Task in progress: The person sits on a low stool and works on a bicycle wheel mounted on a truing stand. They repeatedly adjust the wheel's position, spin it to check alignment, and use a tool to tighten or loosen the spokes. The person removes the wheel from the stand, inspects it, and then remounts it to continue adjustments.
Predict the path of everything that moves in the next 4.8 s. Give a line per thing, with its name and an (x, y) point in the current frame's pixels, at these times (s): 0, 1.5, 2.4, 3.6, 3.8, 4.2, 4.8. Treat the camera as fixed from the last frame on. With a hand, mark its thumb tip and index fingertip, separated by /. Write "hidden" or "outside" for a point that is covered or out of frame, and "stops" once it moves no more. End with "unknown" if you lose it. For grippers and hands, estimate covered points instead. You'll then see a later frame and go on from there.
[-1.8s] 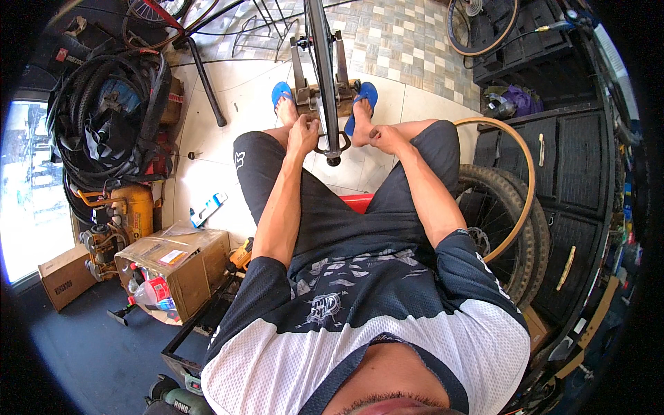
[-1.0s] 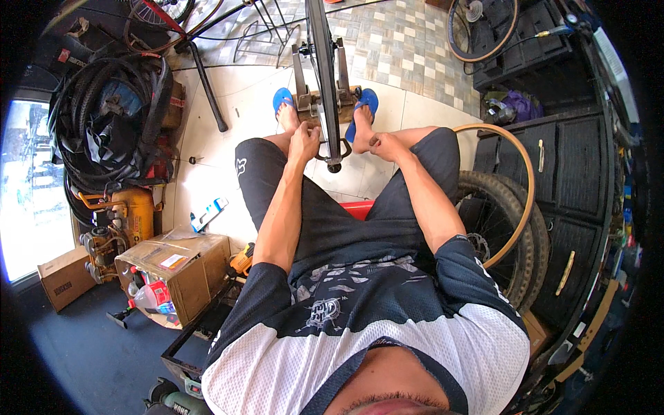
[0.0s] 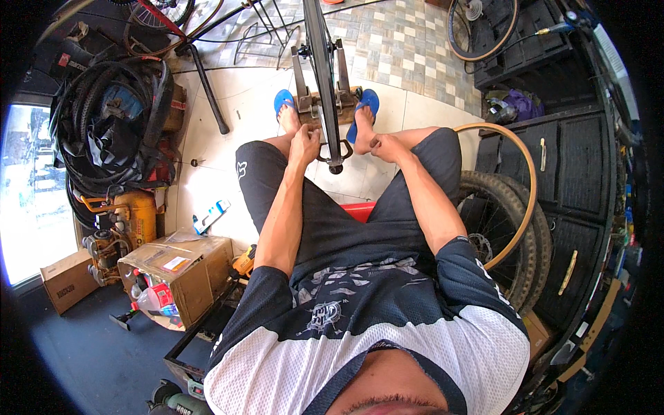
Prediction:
left hand: (317, 129)/(313, 128) (317, 129)/(313, 129) (317, 130)/(312, 130) (320, 123)/(318, 124) (323, 115)/(328, 123) (317, 104)/(319, 111) (306, 89)/(311, 93)

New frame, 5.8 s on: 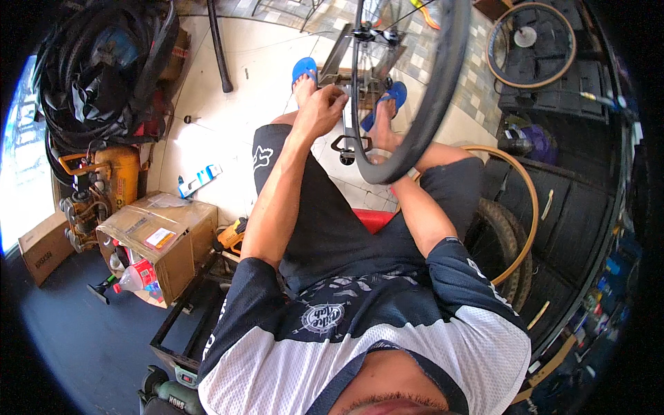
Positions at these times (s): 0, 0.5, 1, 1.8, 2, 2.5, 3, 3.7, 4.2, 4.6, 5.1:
black deep-rim bicycle wheel: (407, 71) (426, 59) (430, 62) (435, 67) (434, 66) (435, 71) (389, 87) (370, 82) (378, 89) (376, 89) (377, 80)
left hand: (345, 97)/(340, 96) (347, 93)/(344, 95) (347, 96)/(344, 99) (350, 96)/(345, 98) (350, 96)/(344, 98) (350, 97)/(344, 99) (346, 97)/(342, 95) (358, 93)/(360, 95) (373, 71)/(367, 73) (354, 73)/(352, 71) (326, 86)/(325, 84)
right hand: (362, 148)/(362, 145) (369, 102)/(355, 104) (373, 98)/(355, 100) (380, 96)/(356, 99) (381, 93)/(354, 97) (386, 90)/(360, 94) (376, 150)/(382, 144) (395, 156)/(398, 148) (394, 153)/(396, 143) (394, 153)/(396, 148) (363, 177)/(364, 168)

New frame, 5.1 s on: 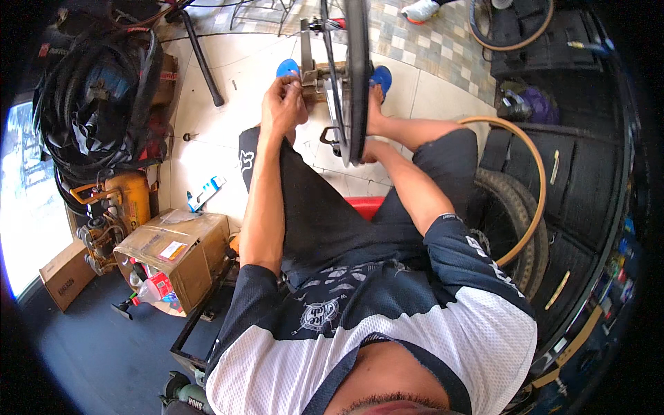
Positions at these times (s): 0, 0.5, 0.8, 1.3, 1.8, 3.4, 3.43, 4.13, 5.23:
black deep-rim bicycle wheel: (348, 67) (394, 51) (401, 49) (360, 75) (343, 75) (340, 81) (345, 79) (346, 71) (404, 52)
left hand: (298, 83)/(299, 81) (307, 87)/(305, 87) (309, 87)/(308, 88) (320, 96)/(317, 98) (324, 88)/(323, 85) (313, 80)/(318, 84) (317, 79)/(321, 83) (311, 75)/(316, 79) (303, 81)/(302, 83)
right hand: (362, 167)/(363, 158) (351, 126)/(357, 119) (354, 123)/(360, 118) (357, 167)/(363, 166) (372, 148)/(373, 140) (378, 146)/(377, 135) (380, 146)/(380, 135) (374, 147)/(373, 138) (349, 87)/(353, 80)

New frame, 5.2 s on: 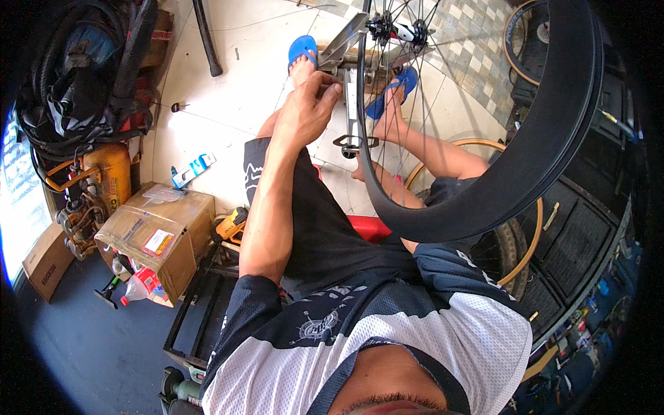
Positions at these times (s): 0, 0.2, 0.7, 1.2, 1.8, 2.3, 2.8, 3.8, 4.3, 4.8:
black deep-rim bicycle wheel: (465, 88) (465, 90) (460, 89) (379, 83) (375, 87) (380, 82) (379, 82) (378, 83) (379, 80) (373, 75)
left hand: (336, 88)/(332, 86) (336, 88)/(332, 86) (337, 89)/(333, 87) (352, 85)/(351, 78) (363, 98)/(361, 90) (362, 96)/(363, 89) (366, 82)/(364, 88) (356, 82)/(353, 77) (353, 79)/(356, 82) (352, 79)/(351, 78)
right hand: (375, 89)/(378, 78) (389, 86)/(377, 75) (389, 84)/(376, 82) (395, 148)/(397, 129) (402, 151)/(402, 138) stops

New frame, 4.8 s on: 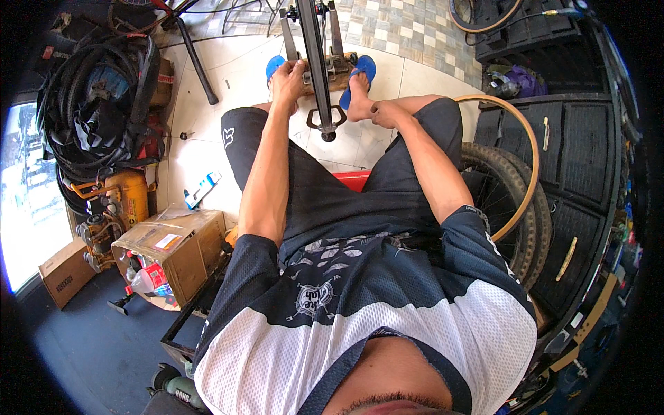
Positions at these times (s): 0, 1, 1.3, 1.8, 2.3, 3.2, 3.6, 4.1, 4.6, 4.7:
left hand: (300, 62)/(303, 65) (309, 41)/(305, 49) (315, 61)/(308, 64) (317, 70)/(315, 71) (309, 65)/(303, 60) (315, 72)/(317, 70) (292, 48)/(289, 35) (313, 63)/(317, 58) (301, 66)/(305, 55) (296, 55)/(297, 40)

